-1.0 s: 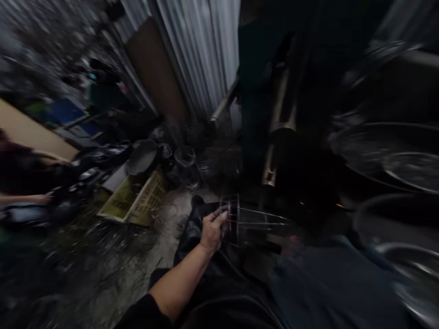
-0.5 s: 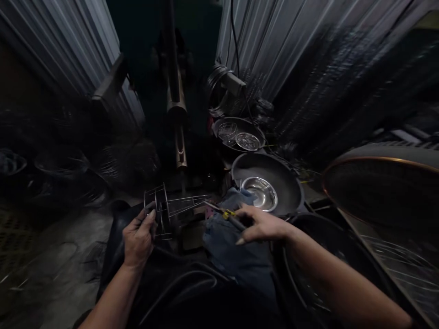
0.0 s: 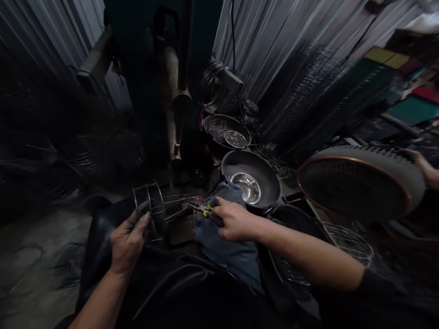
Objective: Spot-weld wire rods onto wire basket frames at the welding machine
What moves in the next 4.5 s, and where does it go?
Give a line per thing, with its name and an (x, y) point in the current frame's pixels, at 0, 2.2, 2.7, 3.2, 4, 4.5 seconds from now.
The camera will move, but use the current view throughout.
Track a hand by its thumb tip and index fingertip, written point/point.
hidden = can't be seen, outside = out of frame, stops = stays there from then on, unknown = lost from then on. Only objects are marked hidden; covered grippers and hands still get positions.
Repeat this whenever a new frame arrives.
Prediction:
wire basket frame: (156, 210) hidden hidden (170, 201) (149, 186) (150, 173)
yellow-handled pliers: (205, 211) (263, 195) stops
right hand: (221, 230)/(216, 219) (248, 193)/(248, 190) unknown

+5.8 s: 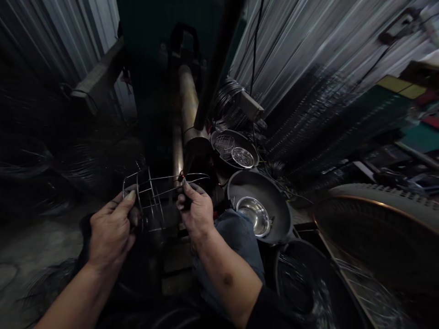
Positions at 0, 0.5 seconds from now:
right hand: (183, 186)/(183, 186) (164, 208)/(165, 202)

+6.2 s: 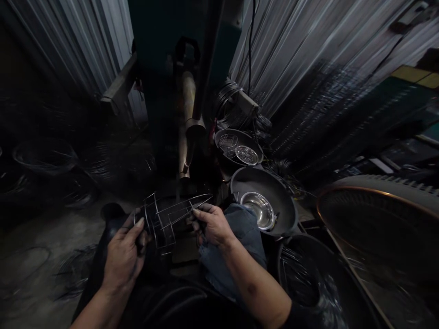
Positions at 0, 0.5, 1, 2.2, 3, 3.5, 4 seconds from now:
wire basket frame: (167, 220) (175, 219) (186, 212) (165, 185) (167, 178) (168, 182) (165, 182)
left hand: (148, 220)/(139, 230) (166, 227)/(152, 201) (186, 215)/(187, 202) (176, 190)/(180, 179) (177, 177)/(179, 173) (178, 172)/(177, 170) (180, 172)/(177, 170)
right hand: (194, 212)/(193, 212) (186, 217)/(181, 216) (196, 207)/(191, 208) (187, 189)/(186, 192) (186, 172)/(186, 178) (179, 190)/(179, 186) (169, 212)/(168, 210)

